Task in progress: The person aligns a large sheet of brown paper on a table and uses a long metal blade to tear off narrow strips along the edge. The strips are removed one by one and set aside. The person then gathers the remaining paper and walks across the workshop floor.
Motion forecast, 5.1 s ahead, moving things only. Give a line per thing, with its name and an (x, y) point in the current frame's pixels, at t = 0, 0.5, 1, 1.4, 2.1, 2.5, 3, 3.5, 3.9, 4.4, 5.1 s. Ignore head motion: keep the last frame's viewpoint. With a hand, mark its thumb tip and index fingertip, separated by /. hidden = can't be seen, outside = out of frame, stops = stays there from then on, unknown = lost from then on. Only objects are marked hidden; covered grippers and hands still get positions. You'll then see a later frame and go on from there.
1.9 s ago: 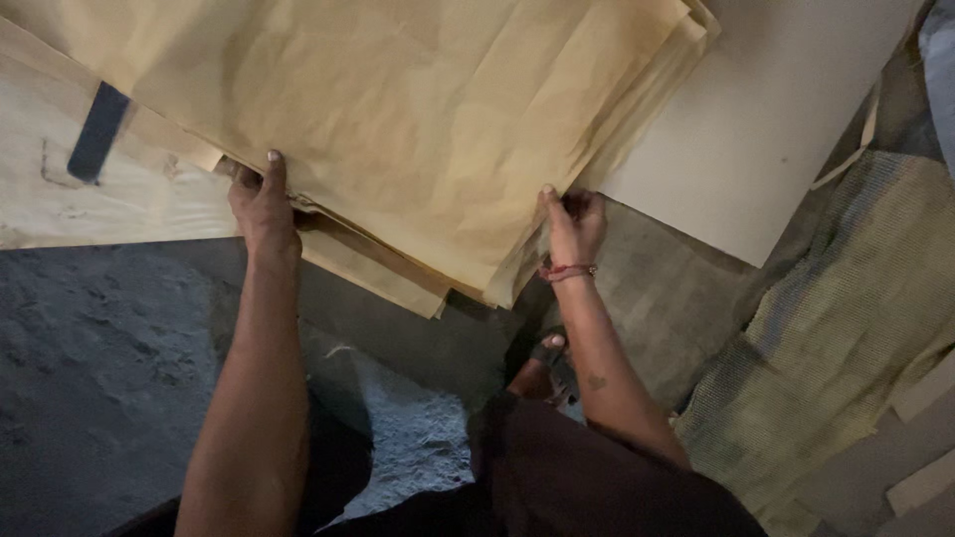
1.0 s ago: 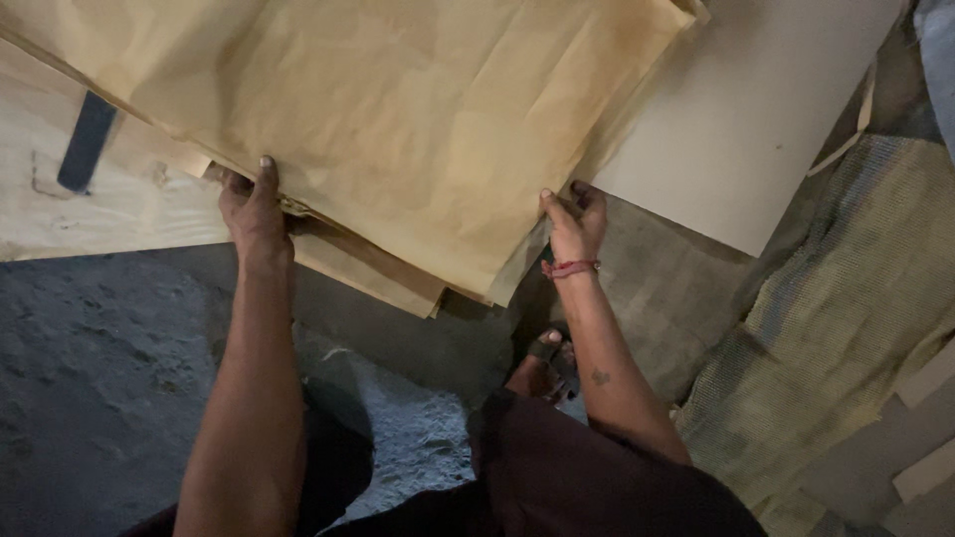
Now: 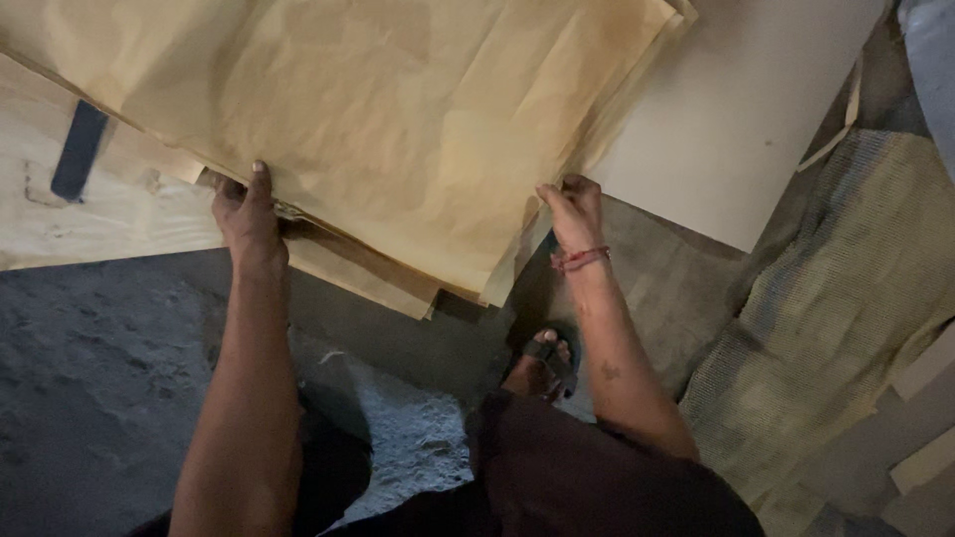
stack of large brown paper sheets: (380, 101) (374, 102) (381, 101) (378, 102) (374, 111) (372, 110) (338, 63) (352, 74) outside (215, 12) outside
left hand: (258, 163)/(252, 154) (260, 165)/(253, 158) (260, 167)/(254, 160) (261, 167)/(249, 155) (256, 166)/(252, 156) (236, 163)/(249, 153) (260, 171)/(260, 164) (255, 165)/(229, 168) (217, 70)/(228, 85) (193, 129)/(210, 140) (339, 76)/(339, 92)
right hand: (535, 183)/(548, 200) (531, 187)/(549, 189) (538, 177)/(536, 179) (547, 186)/(545, 192) (568, 185)/(580, 183) (576, 187)/(587, 186) (570, 166)/(585, 204) (550, 201)/(550, 202) (561, 166)/(562, 177) (531, 155)/(540, 164) (627, 217)/(622, 200)

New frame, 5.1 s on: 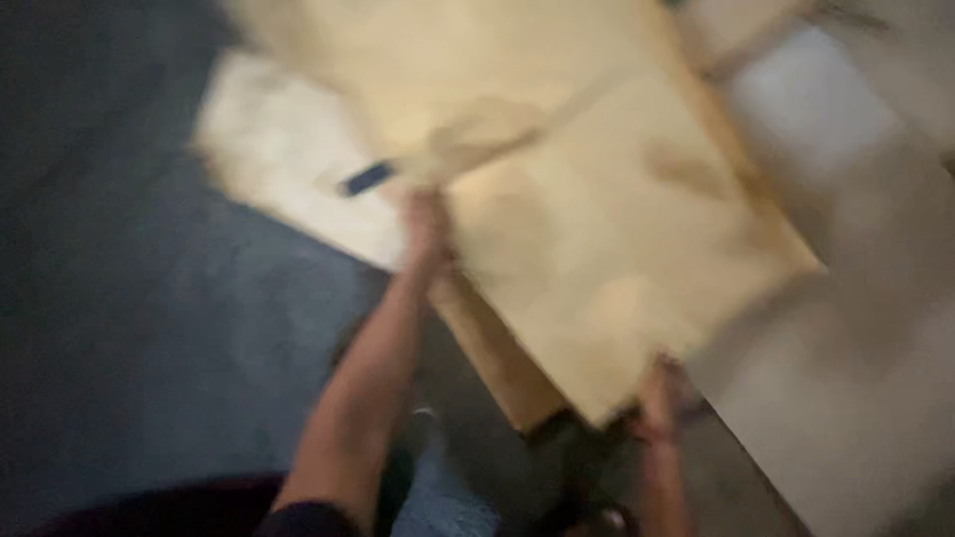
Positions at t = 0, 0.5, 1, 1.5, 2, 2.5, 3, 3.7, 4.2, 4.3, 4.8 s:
stack of large brown paper sheets: (552, 149) (719, 349) (719, 349) (719, 349) (457, 143) (419, 147) (419, 143) (412, 133) (405, 111) (403, 104) (398, 107)
long dark metal blade: (367, 178) (367, 178) (569, 483) (642, 419) (726, 346) (823, 261) (733, 234) (551, 211) stops
left hand: (435, 192)/(428, 202) (546, 329)/(548, 302) (537, 501)/(531, 487) (548, 446)/(551, 423) (425, 280)/(427, 272) (406, 240)/(412, 228) (439, 274)/(440, 274) (439, 276)/(416, 270) (440, 278)/(425, 280) stops
right hand: (667, 351)/(657, 335) (694, 363)/(692, 348) (633, 326)/(622, 323) (543, 337)/(561, 338) (524, 357)/(539, 339) (766, 418)/(778, 431) (617, 390)/(618, 393) (528, 328)/(550, 317) (614, 158)/(630, 132) (619, 144)/(636, 118) (647, 119)/(661, 119)

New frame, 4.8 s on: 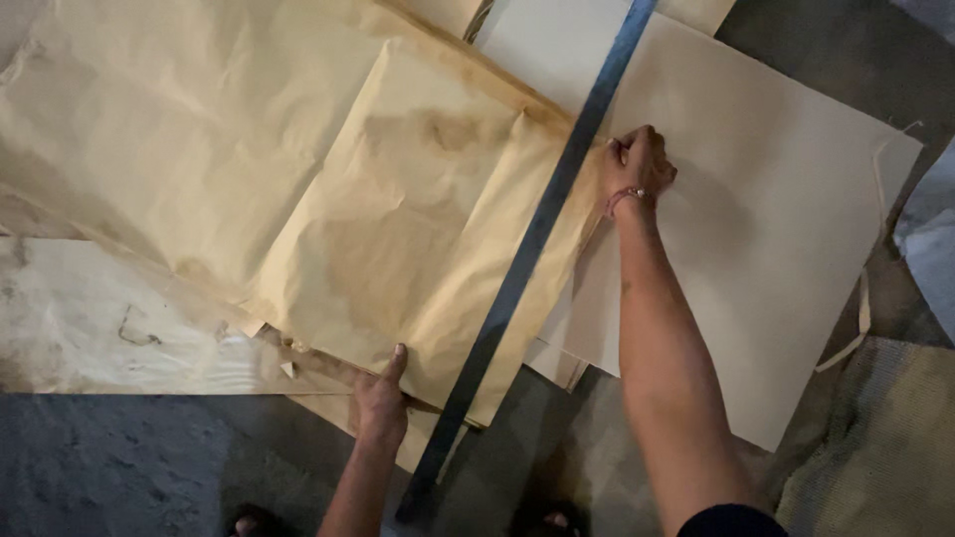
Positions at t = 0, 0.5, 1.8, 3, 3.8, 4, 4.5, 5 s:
stack of large brown paper sheets: (313, 186) (322, 187) (350, 256) (340, 248) (318, 201) (314, 202) (323, 207) (336, 247)
long dark metal blade: (534, 242) (550, 256) (521, 298) (514, 283) (518, 262) (513, 266) (504, 275) (491, 293)
left hand: (399, 347)/(384, 339) (400, 347)/(389, 353) (400, 352)/(391, 341) (403, 357)/(399, 353) (399, 362)/(394, 363) stops
right hand: (613, 143)/(628, 141) (570, 131)/(598, 110) (547, 313)/(568, 308) (408, 443)/(448, 418) (414, 434)/(413, 439) (413, 442)/(419, 453) (415, 439)/(417, 449) (412, 434)/(418, 449)

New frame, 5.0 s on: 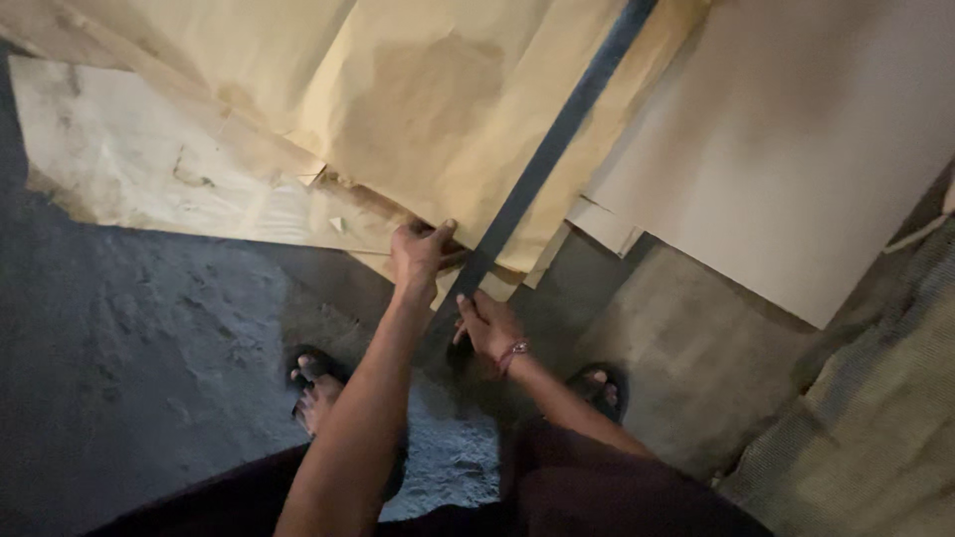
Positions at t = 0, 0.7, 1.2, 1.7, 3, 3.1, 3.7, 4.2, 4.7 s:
stack of large brown paper sheets: (388, 92) (401, 106) (404, 101) (385, 60) (371, 45) (369, 44) (364, 3) stops
left hand: (450, 219)/(444, 225) (445, 224)/(447, 239) (439, 221)/(441, 233) (440, 222)/(446, 243) (449, 227)/(454, 245) (449, 227)/(454, 245) (383, 198)/(365, 184) (308, 381)/(302, 366) (278, 358)/(277, 329)
right hand: (459, 296)/(464, 312) (538, 254)/(543, 256) (524, 251)/(533, 256) (539, 230)/(562, 230) (604, 149)/(612, 154) (604, 148)/(614, 153) (494, 303)/(509, 297) (474, 311)/(489, 310) (469, 303)/(487, 306)

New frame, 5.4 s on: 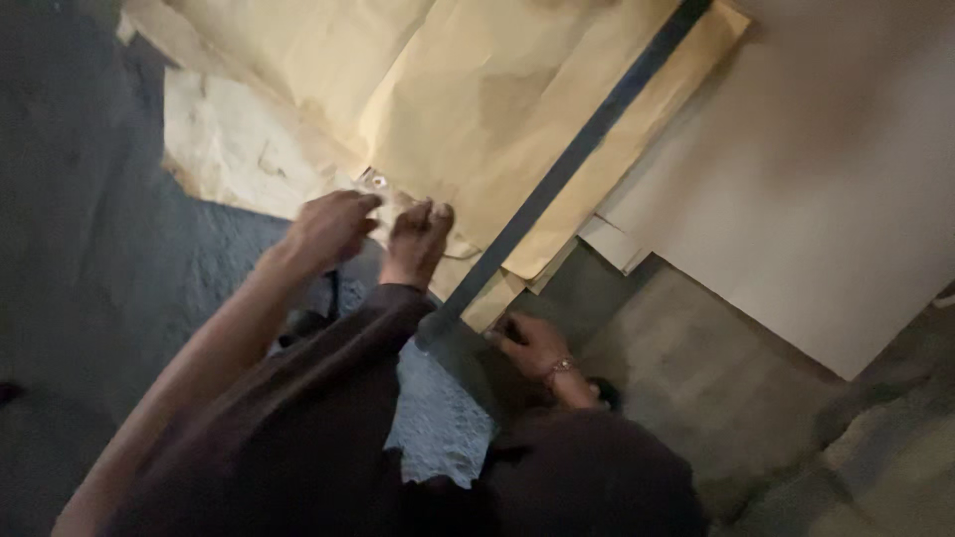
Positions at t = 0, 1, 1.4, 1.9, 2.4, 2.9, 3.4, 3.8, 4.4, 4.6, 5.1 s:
long dark metal blade: (582, 146) (582, 146) (582, 146) (578, 149) (571, 148) (564, 168) (563, 158) (565, 145) (633, 39) stops
left hand: (367, 228)/(376, 207) (605, 116)/(629, 47) (598, 120)/(642, 70) (592, 139)/(638, 85) (577, 133)/(620, 92) (585, 128)/(628, 86) (595, 132)/(623, 81) (588, 131)/(620, 76) (546, 139)/(575, 108) (482, 158)/(501, 142) (289, 238)/(292, 221)
right hand: (489, 335)/(503, 328) (476, 312)/(493, 338) (473, 306)/(493, 333) (470, 299)/(485, 327) (468, 299)/(487, 327) (470, 300)/(493, 331) (473, 305)/(492, 335) (467, 299)/(492, 335) (531, 316)/(542, 322) (739, 228)/(764, 228) (831, 102)/(868, 110)

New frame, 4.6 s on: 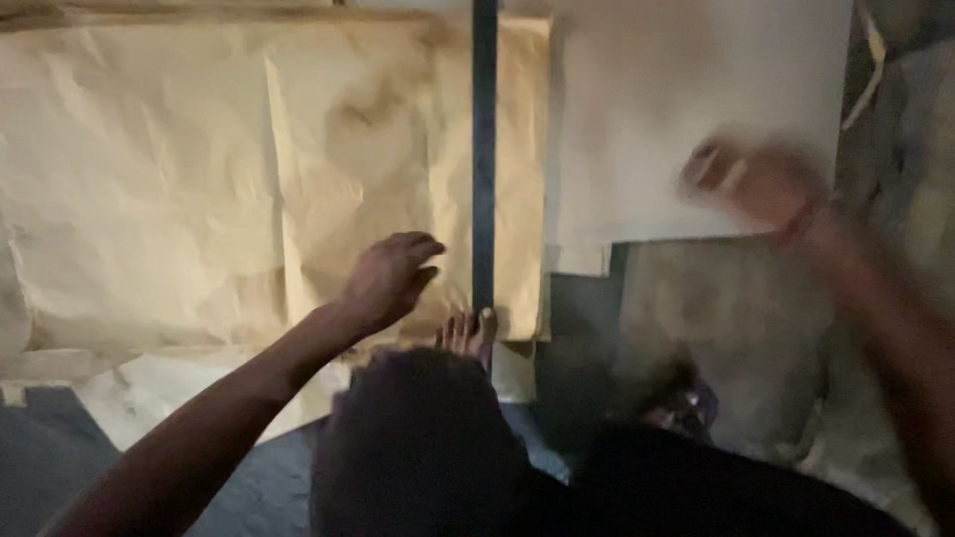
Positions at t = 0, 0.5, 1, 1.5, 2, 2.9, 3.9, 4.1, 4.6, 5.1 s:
left hand: (432, 277)/(436, 252) (315, 464)/(305, 446) (329, 404)/(324, 384) (492, 134)/(499, 121) (511, 57)/(499, 38) (482, 50)/(490, 13) (489, 28)/(489, 23) (484, 76)/outside (488, 70)/(496, 51) (477, 95)/(501, 45)
right hand: (677, 193)/(693, 176) (676, 58)/(705, 43) (650, 58)/(679, 38) (538, 163)/(563, 127) (517, 104)/(547, 84) (521, 50)/(533, 49) (483, 95)/(502, 87) (514, 91)/(539, 82) (496, 114)/(533, 130) (476, 198)/(505, 190)

